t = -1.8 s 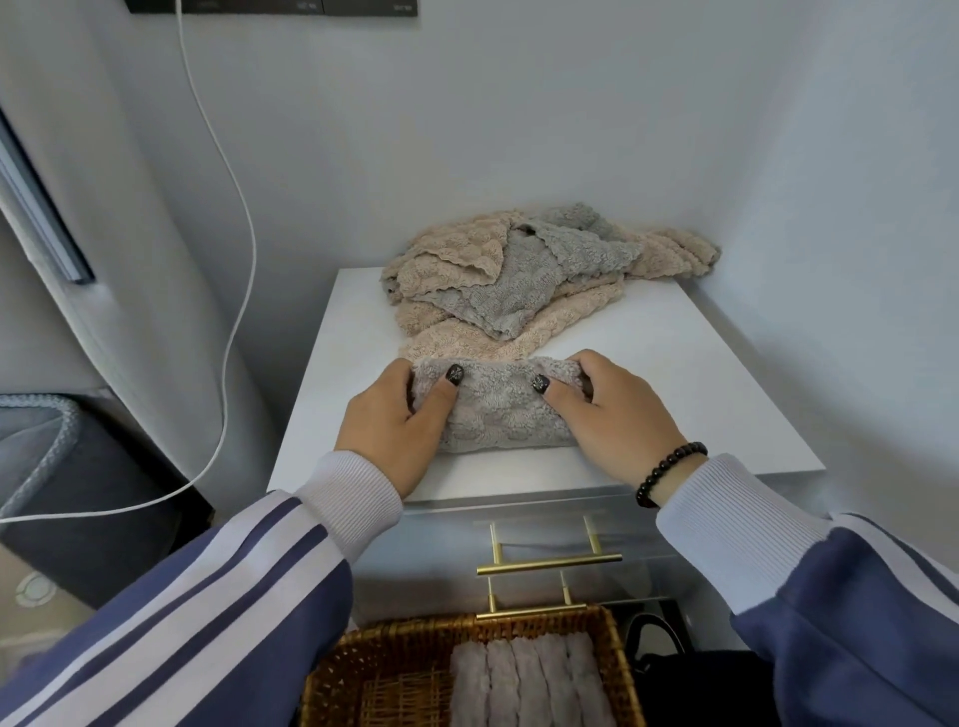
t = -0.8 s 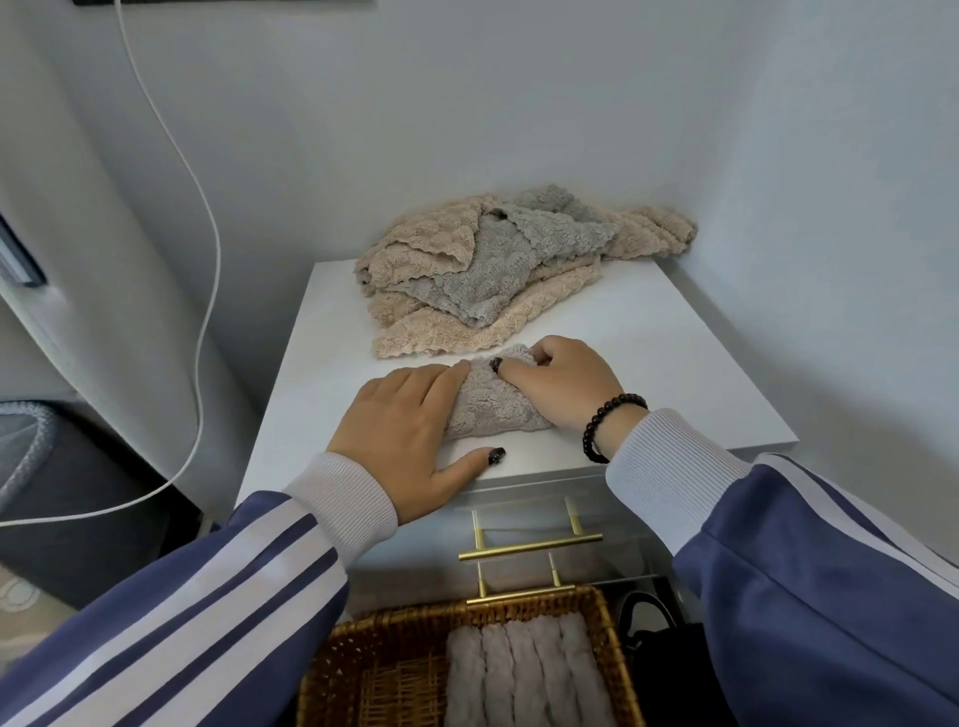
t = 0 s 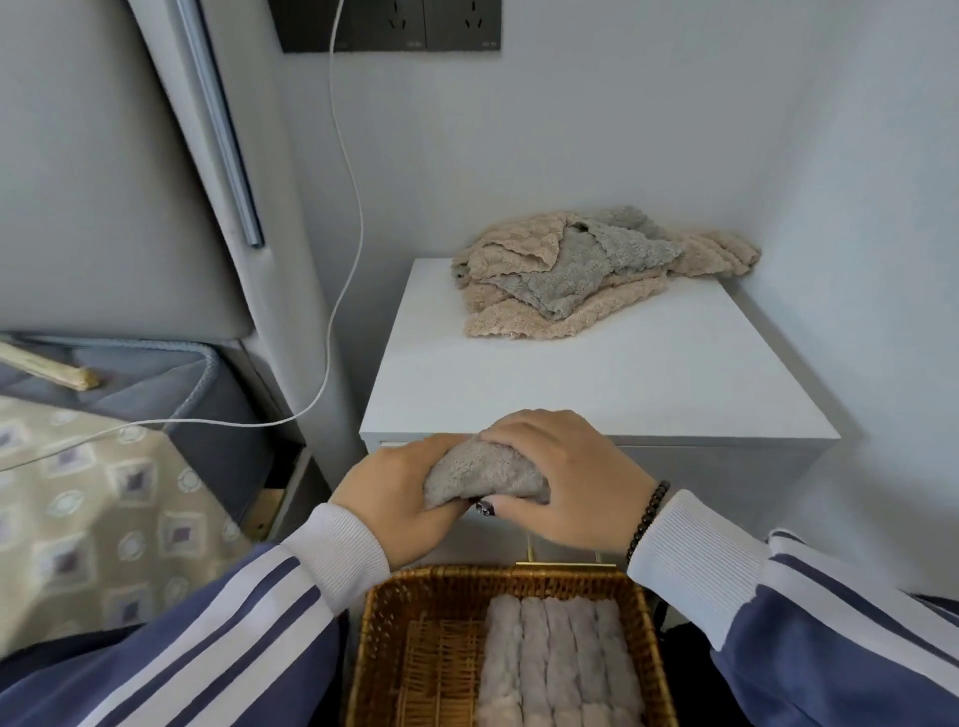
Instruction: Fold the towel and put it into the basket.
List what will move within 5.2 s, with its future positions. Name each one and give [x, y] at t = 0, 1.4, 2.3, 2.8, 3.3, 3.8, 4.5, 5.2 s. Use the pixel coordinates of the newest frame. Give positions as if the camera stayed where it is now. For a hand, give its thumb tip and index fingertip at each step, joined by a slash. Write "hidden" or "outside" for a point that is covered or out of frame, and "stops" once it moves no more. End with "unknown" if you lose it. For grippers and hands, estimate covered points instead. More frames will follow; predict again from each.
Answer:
grey textured towel: [485, 471] [446, 698] [484, 694] [477, 701] [475, 655] [469, 658] [474, 613] [474, 613]
beige textured towel: [554, 319] [554, 319] [554, 319] [554, 319] [554, 319] [554, 319] [554, 319] [533, 319]
left hand: [469, 494]/[482, 437] [442, 696]/[426, 651] [484, 704]/[451, 643] [480, 709]/[446, 649] [463, 656]/[452, 648] [465, 621]/[470, 600] [494, 422]/[516, 406] [507, 331]/[503, 314]
right hand: [489, 490]/[482, 438] [474, 647]/[466, 646] [476, 648]/[459, 630] [480, 640]/[474, 643] [512, 633]/[487, 603] [538, 598]/[535, 600] [537, 440]/[539, 448] [535, 349]/[535, 329]

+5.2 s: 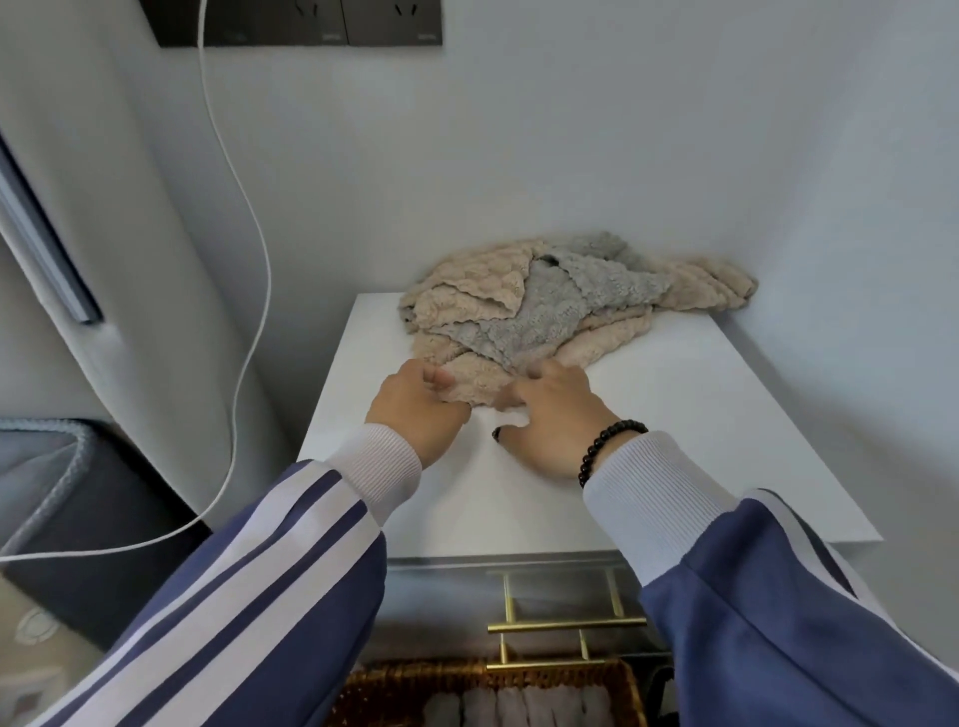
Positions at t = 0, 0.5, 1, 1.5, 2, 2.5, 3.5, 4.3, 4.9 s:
beige textured towel: [494, 375] [519, 365] [541, 370] [542, 524] [621, 480] [787, 461] [673, 481] [570, 503] [571, 558]
grey textured towel: [547, 307] [547, 307] [547, 307] [547, 307] [569, 344] [525, 349] [485, 329] stops
left hand: [460, 402]/[455, 379] [484, 394]/[473, 346] [483, 401]/[472, 401] [464, 470]/[495, 436] [496, 419]/[501, 416] [521, 364]/[472, 266] [682, 437]/[684, 416] [515, 418]/[501, 438] [375, 554]/[386, 494]
right hand: [496, 423]/[496, 393] [553, 373]/[548, 341] [537, 299]/[532, 365] [511, 466]/[552, 508] [593, 397]/[584, 434] [878, 310]/[847, 332] [690, 364]/[669, 369] [646, 362]/[621, 382] [641, 536]/[644, 489]

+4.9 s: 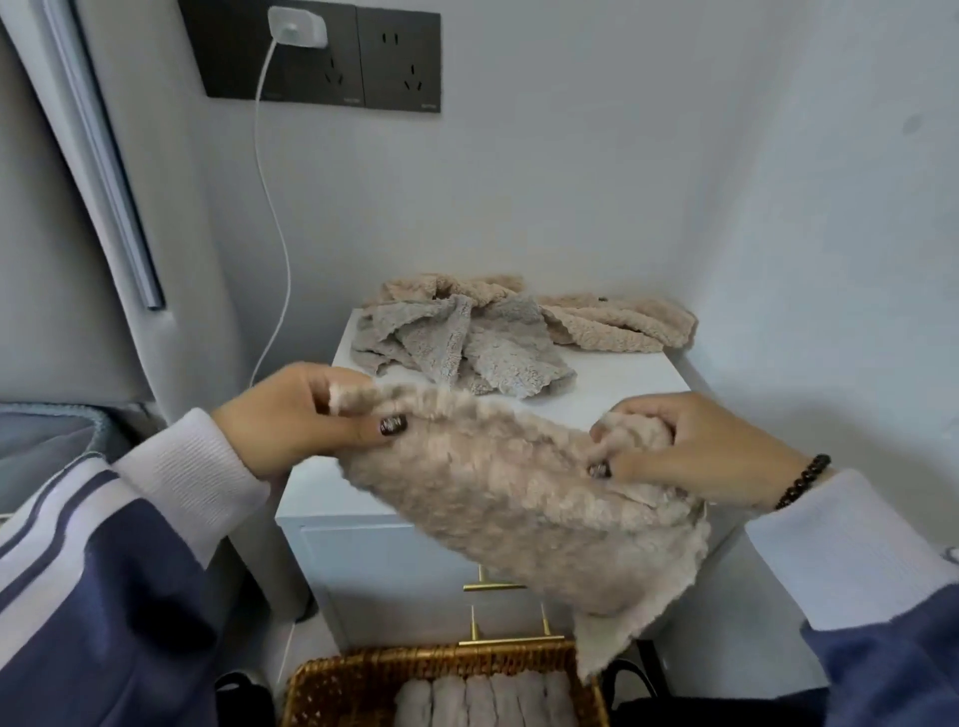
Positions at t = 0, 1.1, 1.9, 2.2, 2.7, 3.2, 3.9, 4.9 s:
beige textured towel: [532, 502] [500, 450] [504, 467] [502, 455] [489, 409] [497, 425] [496, 437] [493, 448]
left hand: [399, 452]/[395, 438] [392, 349]/[398, 344] [403, 383]/[404, 406] [386, 337]/[416, 366] [378, 324]/[367, 307] [367, 400]/[378, 372] [370, 477]/[386, 432] [397, 398]/[392, 398]
right hand: [581, 472]/[585, 443] [588, 341]/[593, 339] [603, 398]/[599, 399] [599, 363]/[604, 368] [593, 346]/[595, 330] [613, 403]/[613, 397] [623, 459]/[611, 445] [590, 405]/[587, 376]

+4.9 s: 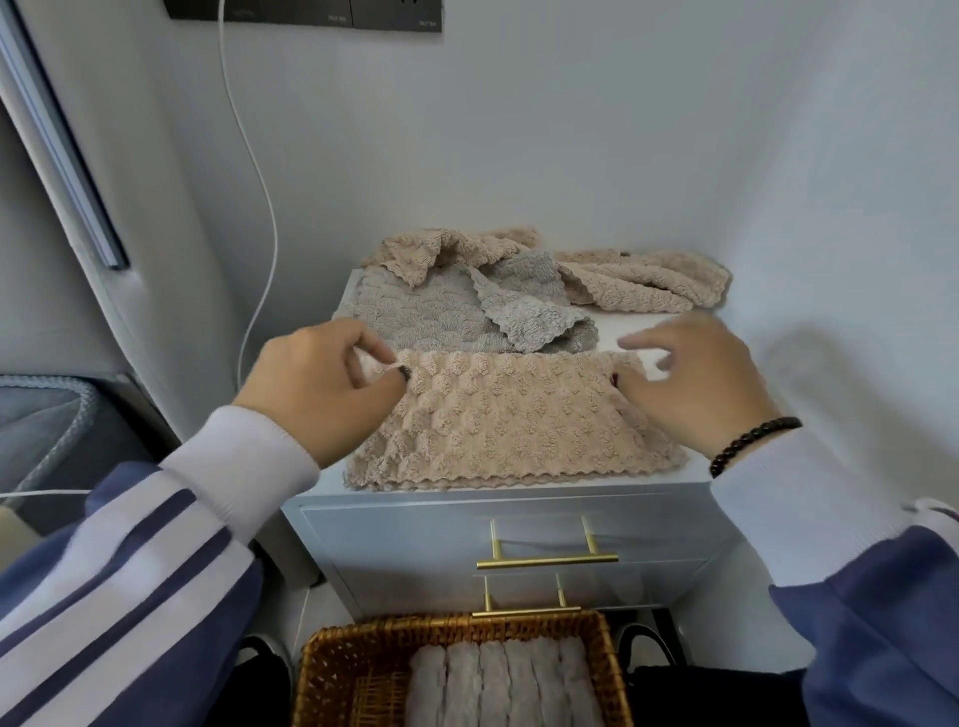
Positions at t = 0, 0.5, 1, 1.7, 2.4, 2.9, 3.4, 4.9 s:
beige textured towel: [509, 420] [505, 419] [505, 418] [503, 420] [495, 430] [501, 428] [539, 414] [440, 437]
left hand: [401, 366]/[395, 366] [476, 396]/[464, 345] [439, 402]/[419, 358] [423, 459]/[431, 465] [472, 430]/[438, 362] [446, 445]/[406, 370] [454, 448]/[419, 369] [399, 386]/[386, 353]
right hand: [619, 371]/[614, 339] [489, 401]/[496, 355] [573, 396]/[602, 346] [572, 460]/[565, 464] [524, 400]/[526, 357] [572, 382]/[608, 360] [643, 352]/[669, 316] [461, 411]/[463, 367]

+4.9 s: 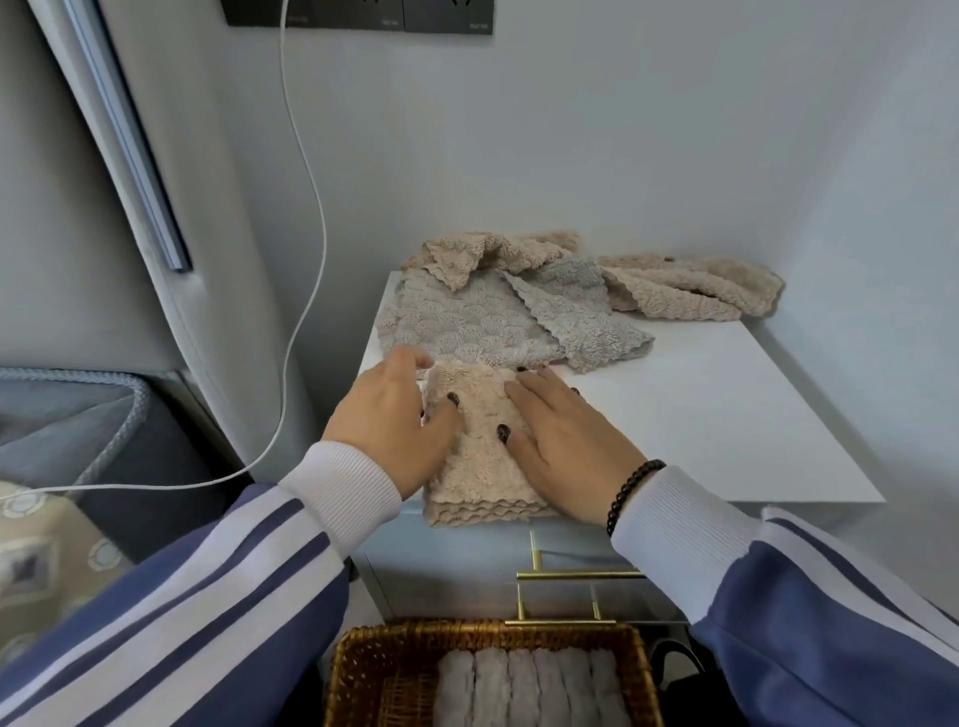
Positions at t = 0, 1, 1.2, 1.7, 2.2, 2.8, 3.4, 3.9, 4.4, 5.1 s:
beige textured towel: [484, 445] [529, 460] [537, 462] [613, 454] [565, 444] [543, 459] [554, 422] [539, 424] [534, 442] [463, 560]
left hand: [446, 393]/[432, 358] [511, 435]/[500, 354] [506, 434]/[522, 354] [598, 450]/[611, 393] [524, 525]/[568, 459] [475, 519]/[516, 461] [516, 401]/[487, 418] [502, 390]/[479, 369] [503, 417]/[504, 400] [413, 574]/[382, 510]
right hand: [507, 419]/[506, 373] [528, 399]/[540, 363] [550, 422]/[567, 388] [643, 426]/[656, 394] [598, 449]/[582, 400] [575, 506]/[555, 462] [597, 411]/[604, 407] [581, 398]/[588, 374] [533, 490]/[540, 390] [511, 619]/[499, 533]

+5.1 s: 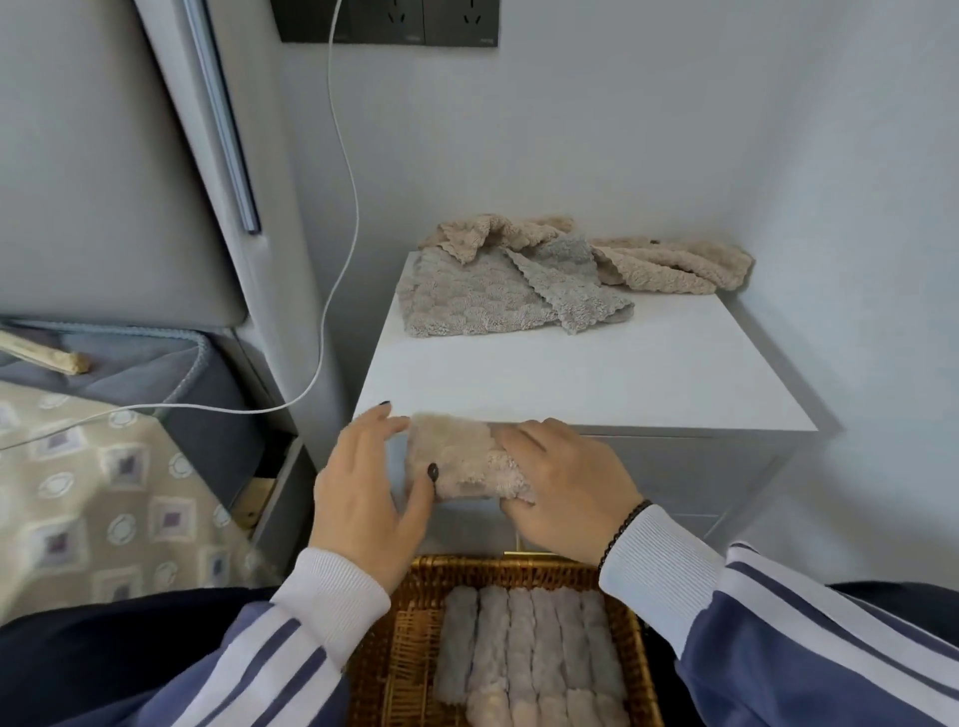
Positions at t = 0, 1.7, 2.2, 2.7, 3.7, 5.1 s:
grey textured towel: [456, 645] [456, 645] [456, 645] [456, 645] [456, 617] [457, 627]
beige textured towel: [468, 459] hidden outside outside outside outside

